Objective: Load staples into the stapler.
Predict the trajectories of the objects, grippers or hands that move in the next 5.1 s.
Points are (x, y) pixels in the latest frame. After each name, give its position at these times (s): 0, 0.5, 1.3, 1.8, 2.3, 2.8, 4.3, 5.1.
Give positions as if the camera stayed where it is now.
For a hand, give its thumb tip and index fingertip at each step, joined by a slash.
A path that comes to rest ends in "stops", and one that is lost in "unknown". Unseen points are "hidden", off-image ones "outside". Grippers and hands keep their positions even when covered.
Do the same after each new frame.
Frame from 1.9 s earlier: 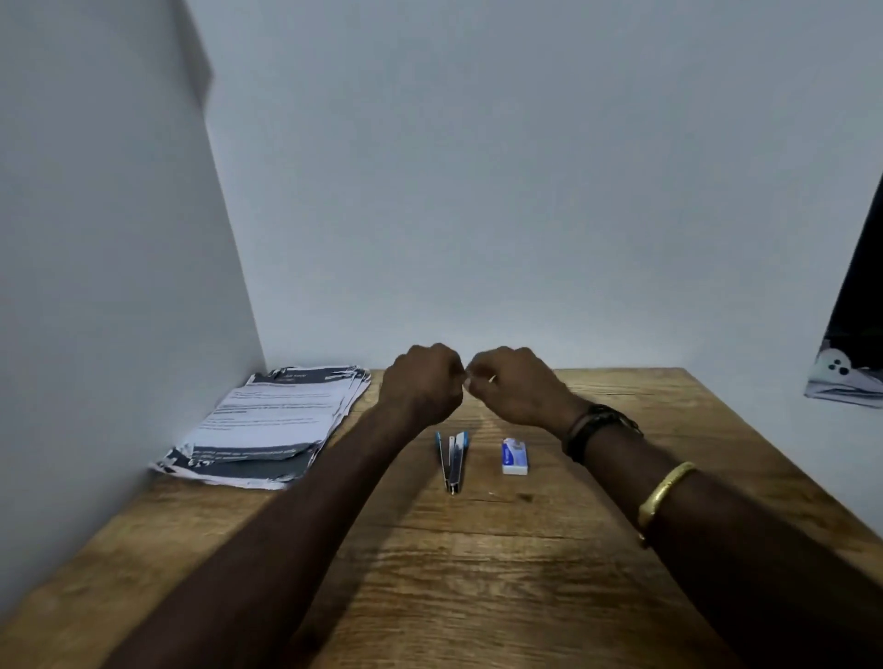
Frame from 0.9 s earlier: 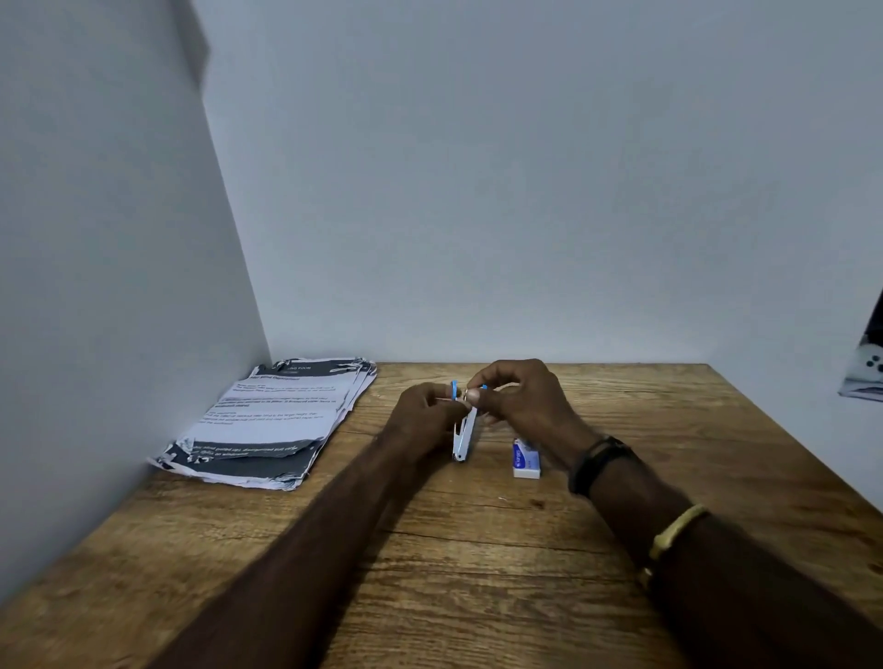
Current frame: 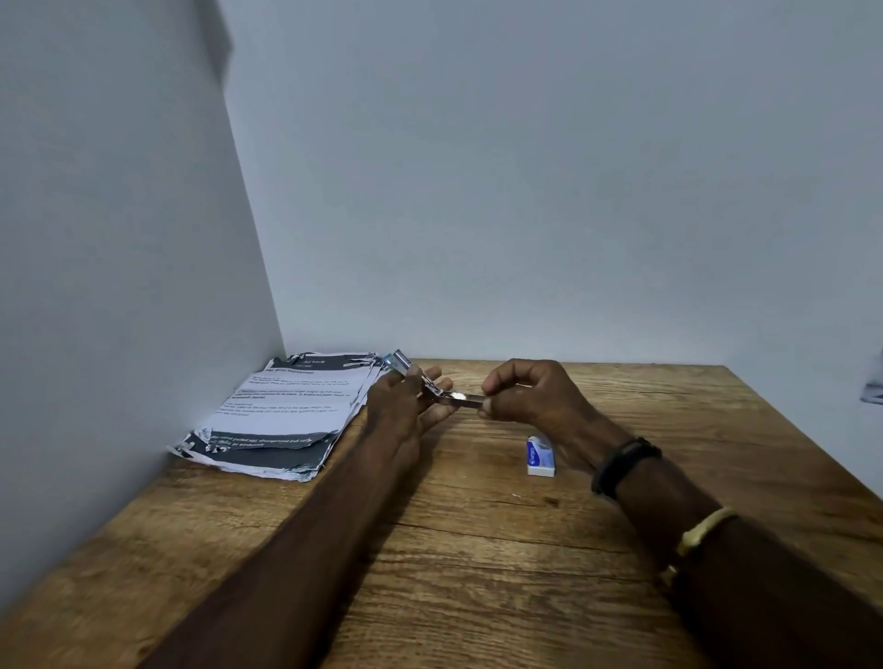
silver stapler with blue tips: (441, 393) (453, 427) (463, 441) (470, 432) (473, 417) (470, 409) (468, 434) (459, 452)
left hand: (417, 371)/(426, 371) (467, 389)/(488, 389) (481, 400)/(495, 426) (484, 397)/(487, 406) (484, 423)/(477, 416) (483, 406)/(474, 405) (481, 428)/(469, 425) (490, 407)/(478, 397)
right hand: (485, 411)/(485, 393) (491, 370)/(495, 375) (492, 394)/(495, 389) (507, 387)/(509, 388) (514, 380)/(509, 385) (510, 398)/(488, 394) (504, 425)/(517, 434) (515, 438)/(535, 435)

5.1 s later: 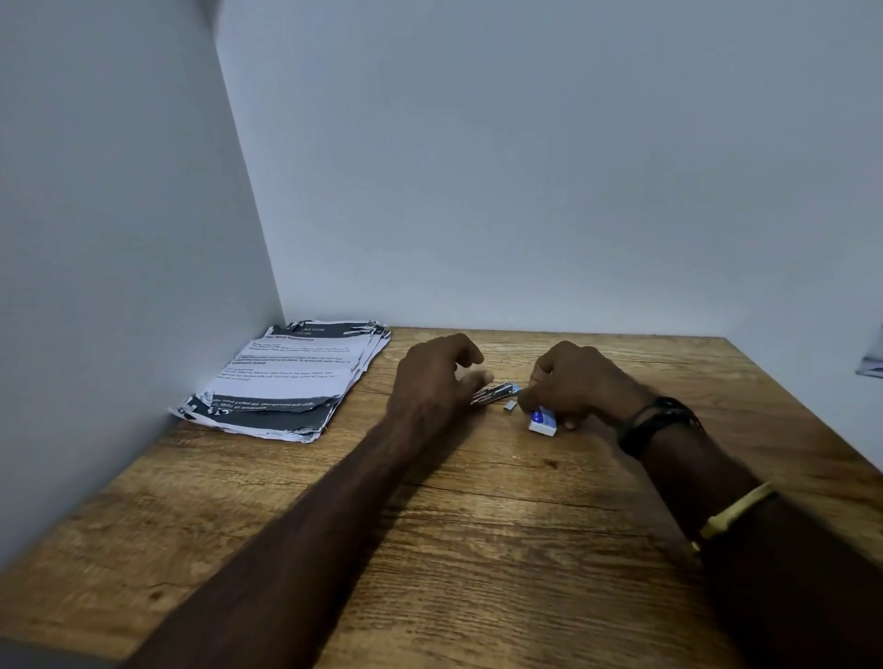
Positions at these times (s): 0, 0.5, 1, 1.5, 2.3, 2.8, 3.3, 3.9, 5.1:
small blue and white staple box: (544, 419) (508, 358) (481, 355) (472, 349) (477, 363) (481, 370) (480, 368) (482, 376) (482, 375)
left hand: (492, 373)/(480, 363) (499, 354)/(484, 361) (483, 355)/(467, 357) (467, 342)/(451, 347) (477, 360)/(461, 367) (480, 366)/(462, 375) (480, 365)/(463, 372) (484, 373)/(468, 383) (481, 371)/(466, 380)
right hand: (516, 404)/(536, 401) (502, 340)/(518, 360) (484, 338)/(490, 356) (504, 352)/(501, 344) (507, 372)/(498, 370) (505, 378)/(504, 378) (521, 384)/(505, 379) (516, 395)/(503, 384) (521, 392)/(509, 376)

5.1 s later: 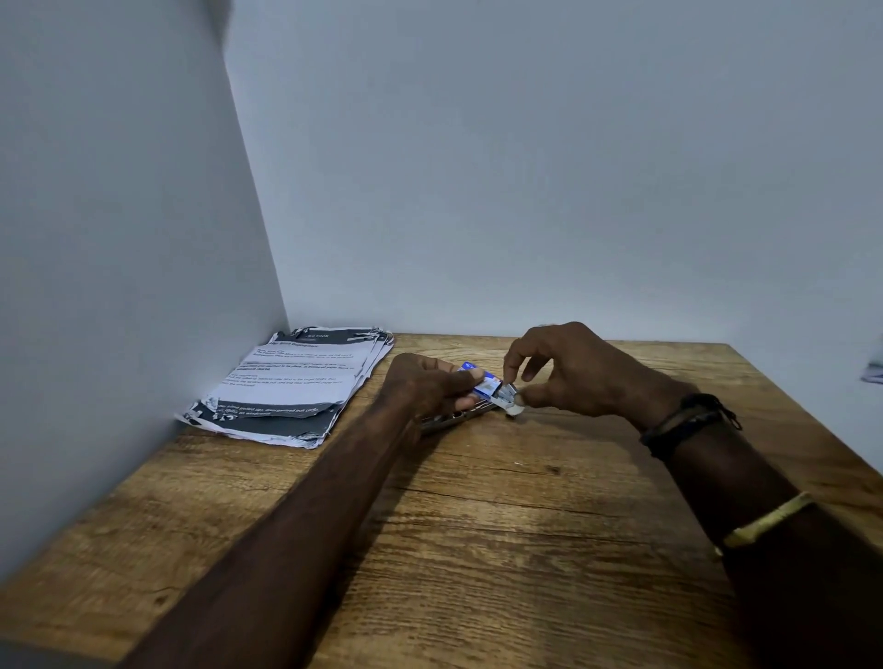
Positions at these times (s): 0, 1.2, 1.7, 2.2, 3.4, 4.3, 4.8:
small blue and white staple box: (484, 382) (465, 367) (467, 368) (466, 366) (473, 372) (476, 375) (485, 369)
left hand: (483, 378)/(468, 387) (464, 362)/(446, 359) (466, 366)/(450, 375) (467, 363)/(450, 368) (470, 363)/(452, 367) (480, 365)/(471, 363) (481, 359)/(478, 361)
right hand: (524, 399)/(511, 383) (504, 412)/(523, 406) (499, 363)/(504, 361) (500, 359)/(492, 358) (502, 387)/(494, 375) (497, 389)/(495, 382) (495, 377)/(500, 338)

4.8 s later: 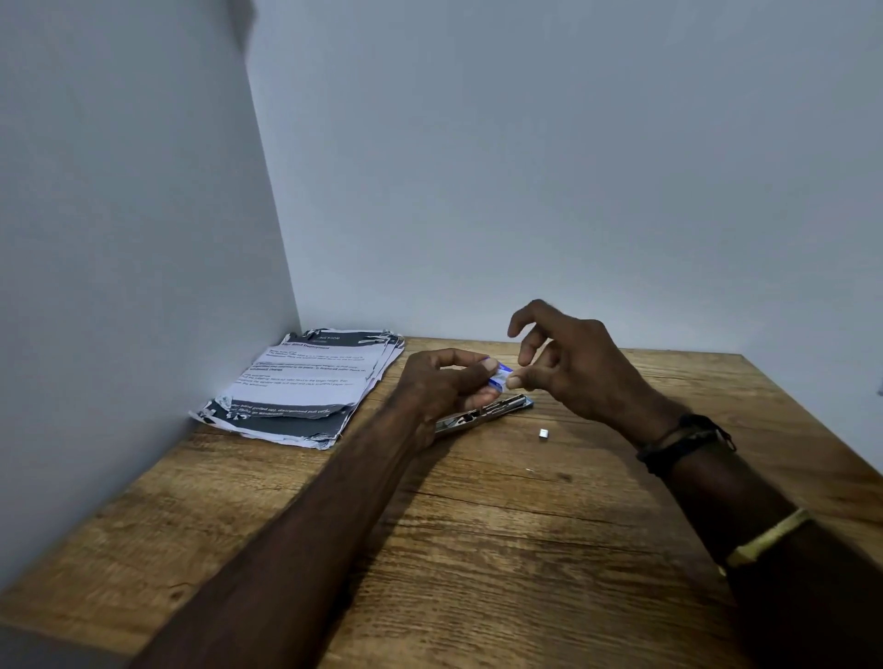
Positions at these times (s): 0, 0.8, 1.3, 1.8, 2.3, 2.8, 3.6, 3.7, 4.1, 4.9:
silver stapler with blue tips: (476, 415) (476, 415) (495, 410) (495, 411) (496, 405) (500, 400) (500, 396) (499, 396) (502, 384) (507, 383)
small blue and white staple box: (499, 375) (569, 397) (588, 439) stops
short strip of staples: (544, 433) (544, 433) (544, 433) (542, 431) (533, 419) (515, 396) (514, 395) (512, 393) hidden hidden
left hand: (496, 366)/(492, 367) (494, 367)/(482, 367) (507, 424)/(482, 408) (495, 418)/(484, 409) (496, 411)/(487, 397) (502, 404)/(502, 387) (506, 398)/(503, 381) (504, 397)/(501, 380) (501, 383)/(499, 370) (503, 378)/(502, 375)
right hand: (509, 384)/(515, 346) (571, 406)/(580, 397) (587, 449)/(588, 423) (547, 434)/(528, 424) (539, 416)/(530, 419) (518, 389)/(513, 387) (523, 399)/(508, 389) (523, 396)/(511, 388) (541, 382)/(533, 375) (539, 381)/(531, 378)

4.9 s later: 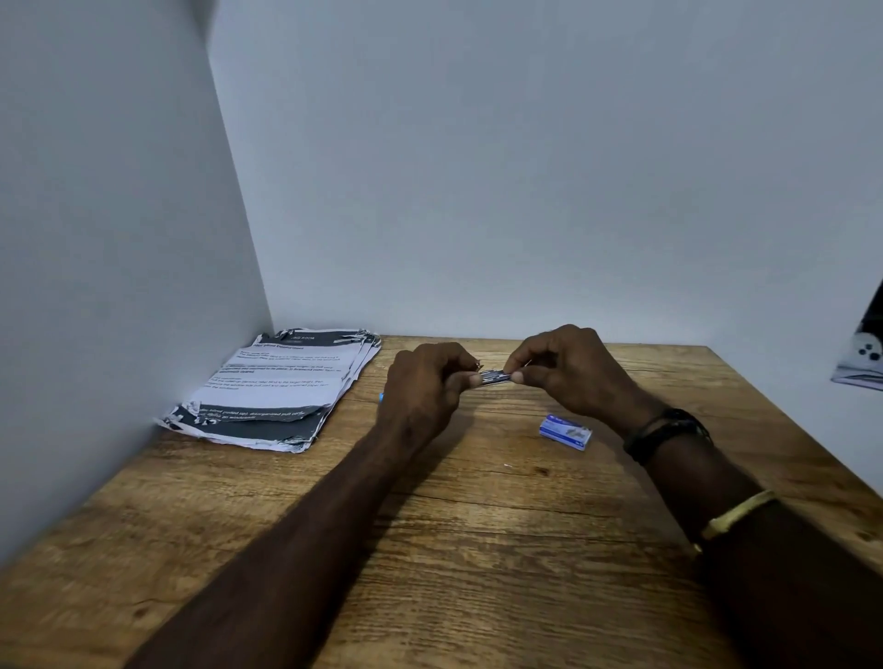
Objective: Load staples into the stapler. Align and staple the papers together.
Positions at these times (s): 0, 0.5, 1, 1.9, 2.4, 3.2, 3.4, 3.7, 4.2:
silver stapler with blue tips: (481, 379) (483, 380) (466, 427) (484, 372) (482, 388) (487, 410) (486, 409) (484, 407) (493, 420)
left hand: (479, 374)/(477, 371) (481, 379)/(484, 373) (485, 401)/(493, 383) (491, 343)/(487, 376) (493, 365)/(480, 383) (479, 393)/(461, 383) (478, 391)/(466, 398) (474, 392)/(463, 396) (347, 355)/(346, 372)
right hand: (514, 376)/(506, 374) (516, 378)/(511, 372) (511, 375)/(505, 366) (482, 384)/(487, 335) (481, 400)/(487, 348) (479, 413)/(481, 380) (476, 412)/(481, 383) (471, 405)/(478, 378) (361, 356)/(355, 348)

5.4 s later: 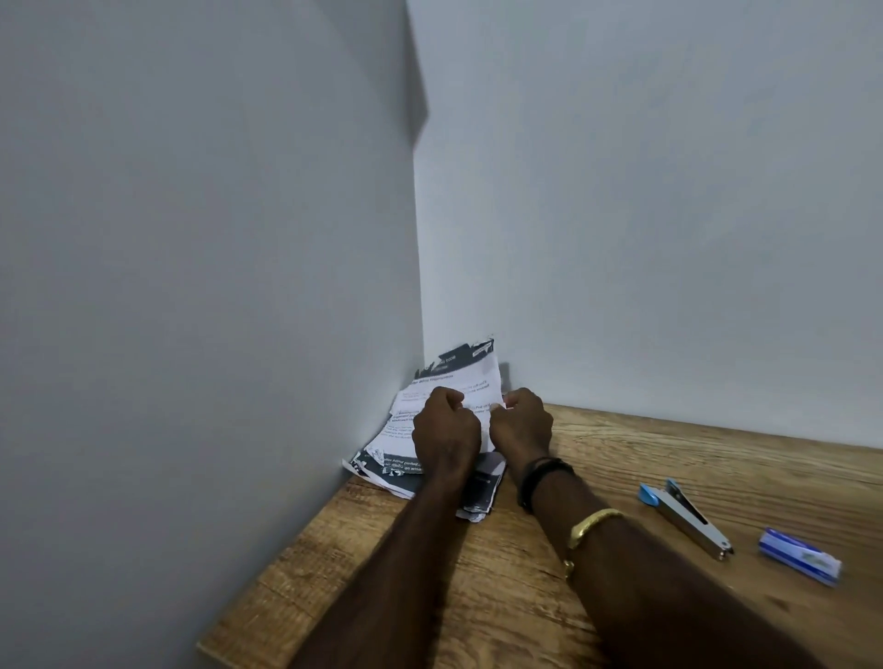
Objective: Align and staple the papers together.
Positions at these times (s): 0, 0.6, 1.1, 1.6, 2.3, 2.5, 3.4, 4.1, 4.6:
silver stapler with blue tips: (687, 519) (687, 519) (687, 519) (687, 519) (687, 519) (687, 519) (687, 519) (725, 448) (770, 429)
printed paper sheets with dark borders: (448, 404) (503, 383) (621, 403) (673, 465) (671, 390) (679, 404) (608, 437) (602, 449) (648, 478)
left hand: (459, 410)/(463, 398) (492, 391)/(493, 372) (563, 390)/(579, 372) (620, 430)/(613, 412) (610, 387)/(597, 381) (627, 415)/(619, 409) (617, 417)/(612, 401) (611, 426)/(599, 416) (661, 454)/(653, 437)
right hand: (495, 406)/(498, 407) (560, 395)/(564, 395) (701, 414)/(703, 410) (766, 444)/(758, 423) (756, 436)/(764, 413) (764, 435)/(767, 416) (716, 439)/(698, 449) (724, 467)/(737, 450) (769, 421)/(763, 430)

